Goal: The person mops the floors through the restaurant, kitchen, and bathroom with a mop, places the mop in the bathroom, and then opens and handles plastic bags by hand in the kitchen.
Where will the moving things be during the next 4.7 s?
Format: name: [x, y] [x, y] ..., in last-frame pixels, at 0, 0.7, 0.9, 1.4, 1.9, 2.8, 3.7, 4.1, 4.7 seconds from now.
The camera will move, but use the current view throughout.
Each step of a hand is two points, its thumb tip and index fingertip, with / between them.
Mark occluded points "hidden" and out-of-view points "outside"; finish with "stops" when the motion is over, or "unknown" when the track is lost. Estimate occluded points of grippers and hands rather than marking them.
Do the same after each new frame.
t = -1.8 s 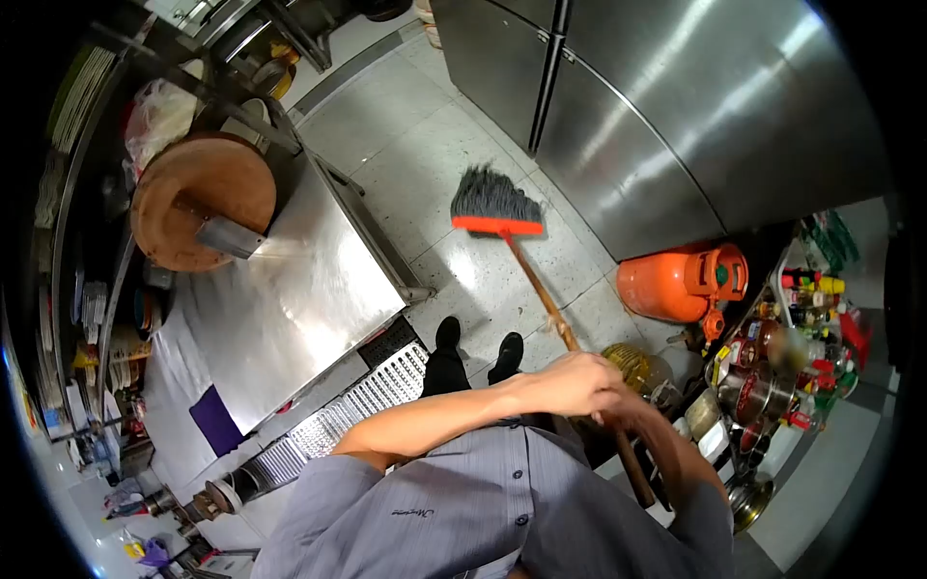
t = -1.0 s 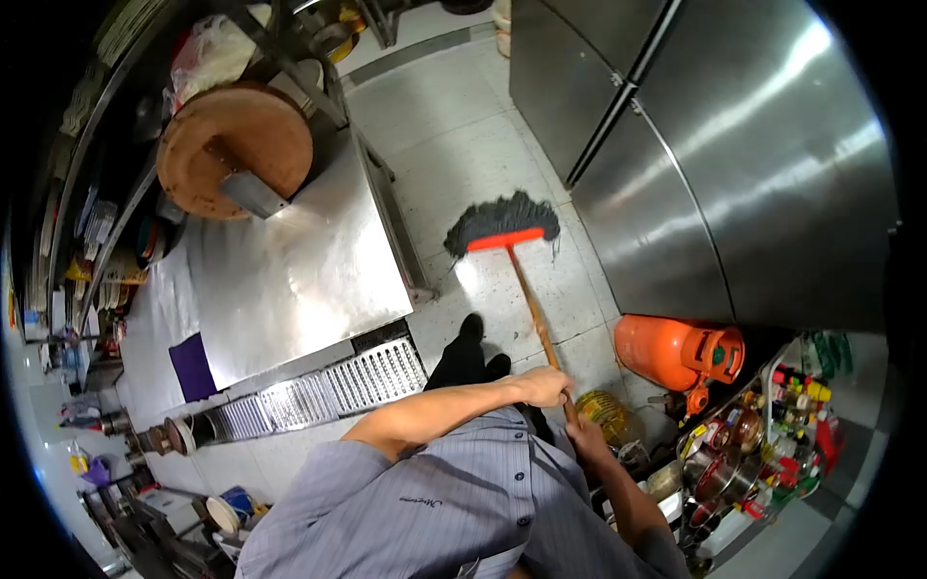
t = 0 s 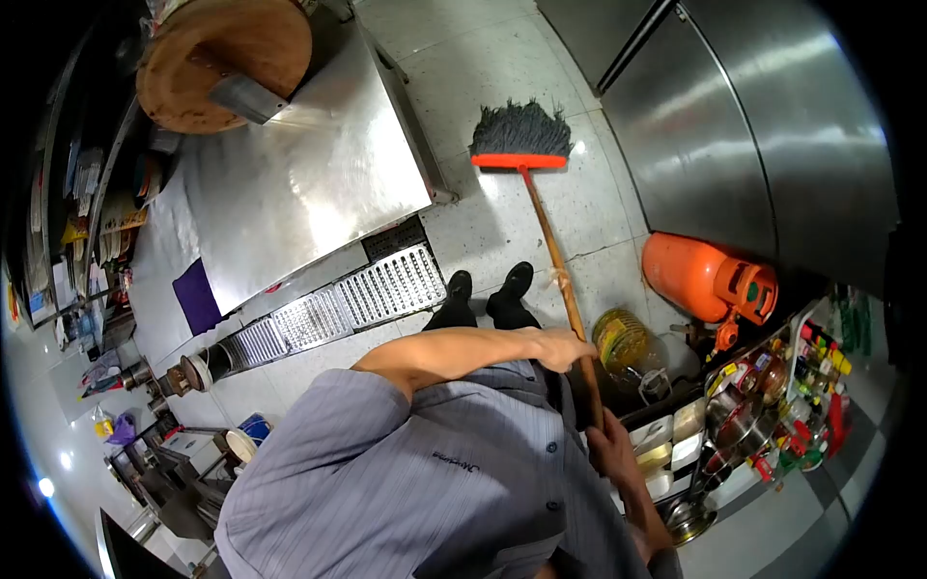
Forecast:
mop with wooden handle, orange head and gray strings: [550, 243] [500, 307] [507, 287] [551, 139] [534, 14] outside hidden outside outside
left hand: [570, 364]/[593, 350] [505, 419]/[530, 415] [521, 401]/[544, 390] [552, 246]/[562, 245] [569, 87]/[569, 88] outside unknown
right hand: [594, 430]/[592, 414] [486, 473]/[494, 463] [495, 441]/[498, 430] [594, 270]/[600, 266] [633, 71]/[630, 68] outside unknown

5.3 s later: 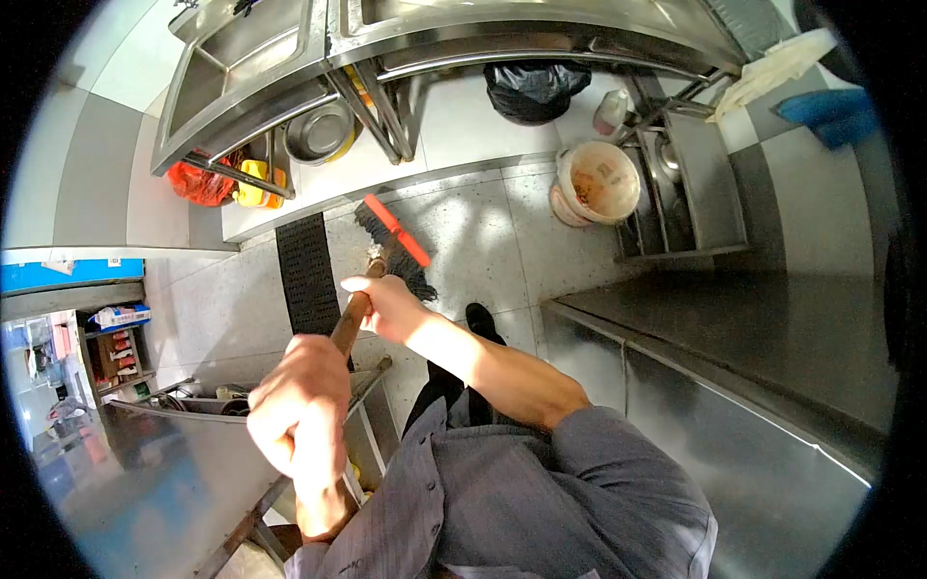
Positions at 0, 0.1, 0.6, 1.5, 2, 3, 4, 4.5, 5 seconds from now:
mop with wooden handle, orange head and gray strings: [377, 258] [412, 253] [496, 281] [315, 293] [453, 276] [327, 267] [244, 250] [265, 235] [315, 214]
left hand: [337, 389]/[335, 410] [345, 461]/[348, 481] [435, 339]/[432, 364] [340, 372]/[344, 387] [430, 348]/[429, 355] [375, 305]/[379, 311] [336, 284]/[343, 290] [326, 285]/[335, 288] [330, 265]/[336, 271]
right hand: [348, 283]/[363, 290] [371, 286]/[381, 300] [472, 293]/[472, 299] [328, 327]/[334, 330] [552, 295]/[553, 285] [408, 274]/[415, 265] [303, 243]/[311, 235] [323, 200]/[336, 191] [404, 151]/[414, 142]

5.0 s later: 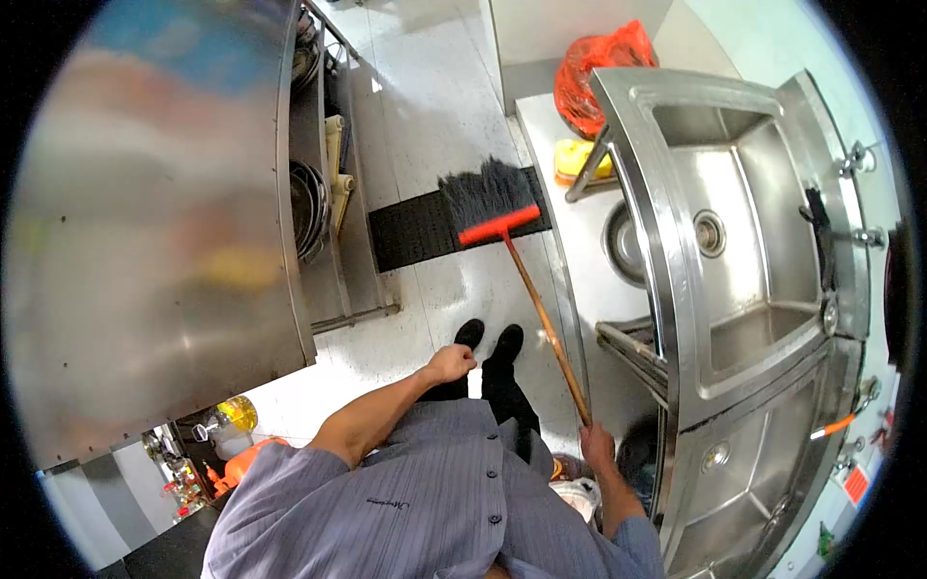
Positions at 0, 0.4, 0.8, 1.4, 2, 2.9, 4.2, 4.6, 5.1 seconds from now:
mop with wooden handle, orange head and gray strings: [537, 304] [529, 308] [525, 281] [506, 253] [464, 160] [397, 77] outside outside outside
left hand: [475, 364]/[470, 361] [459, 333]/[459, 337] [475, 328]/[471, 328] [456, 290]/[452, 295] [418, 289]/[419, 294] [383, 117]/[389, 127] outside outside outside
right hand: [583, 428]/[592, 431] [555, 427]/[567, 432] [569, 399]/[581, 404] [546, 370]/[557, 378] [498, 254]/[508, 264] [397, 123]/[400, 132] outside outside outside

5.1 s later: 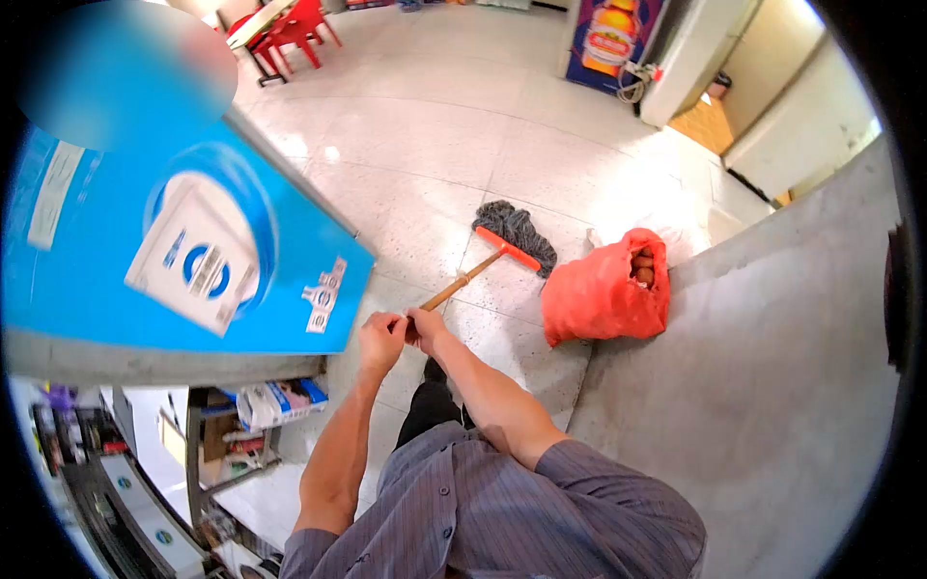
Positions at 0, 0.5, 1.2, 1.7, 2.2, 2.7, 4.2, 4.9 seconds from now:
mop with wooden handle, orange head and gray strings: [468, 276] [573, 151] [641, 115] [691, 120] [703, 138] [730, 124] [734, 60] [733, 66]
left hand: [402, 320]/[398, 321] [533, 164]/[531, 164] [610, 93]/[605, 91] [677, 119]/[676, 113] [688, 114]/[684, 114] [732, 97]/[727, 93] [718, 54]/[710, 50] [732, 69]/[728, 71]
right hand: [406, 310]/[406, 315] [523, 168]/[520, 171] [595, 96]/[594, 100] [674, 122]/[671, 125] [693, 158]/[692, 166] [732, 147]/[730, 152] [736, 73]/[738, 74] [732, 76]/[734, 78]

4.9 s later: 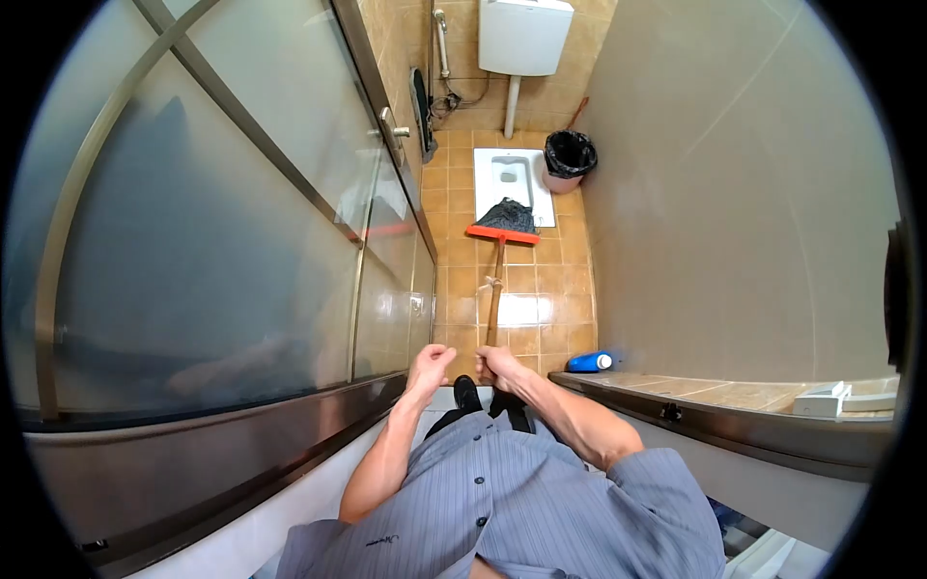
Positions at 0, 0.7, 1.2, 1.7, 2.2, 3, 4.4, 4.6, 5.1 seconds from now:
mop with wooden handle, orange head and gray strings: [497, 278] [489, 245] [494, 173] [484, 191] [496, 238] [472, 242] [450, 166] [441, 124] [402, 80]
frosted glass door with metal frame: [268, 217] [268, 217] [268, 217] [268, 217] [268, 217] [268, 217] [268, 217] [234, 154] [254, 2]
left hand: [452, 349]/[448, 351] [493, 275]/[488, 278] [492, 175]/[489, 178] [488, 162]/[486, 167] [445, 201]/[458, 212] [404, 270]/[427, 277] [414, 79]/[405, 82] [399, 61]/[393, 55] [403, 23]/[405, 27]
right hand: [476, 349]/[479, 359] [480, 236]/[476, 251] [481, 156]/[484, 160] [474, 171]/[475, 174] [475, 211]/[476, 214] [445, 221]/[456, 233] [436, 106]/[435, 105] [425, 63]/[429, 64] [394, 11]/[395, 15]

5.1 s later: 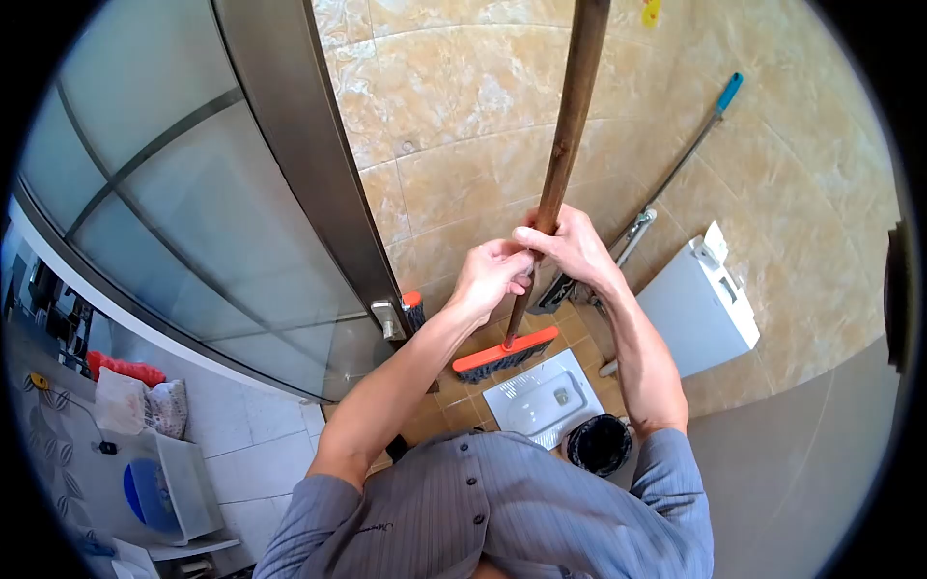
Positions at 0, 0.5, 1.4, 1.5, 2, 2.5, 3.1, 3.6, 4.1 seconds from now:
mop with wooden handle, orange head and gray strings: [532, 263] [520, 256] [422, 11] [415, 5] [408, 20] [419, 232] [419, 232] hidden hidden
frosted glass door with metal frame: [188, 217] [188, 217] [150, 188] [155, 190] [169, 189] [194, 157] [271, 244] [271, 244] hidden
left hand: [529, 251]/[531, 256] [505, 238]/[504, 235] [392, 273]/[362, 274] [391, 277]/[361, 276] [392, 275]/[361, 277] [431, 273]/[423, 264] [323, 419]/[325, 413] [209, 433]/[209, 430] [139, 430]/[138, 428]
right hand: [522, 234]/[529, 234] [517, 242]/[520, 242] outside outside outside [432, 18]/[430, 3] [422, 426]/[423, 414] [233, 430]/[232, 429] [206, 416]/[211, 413]

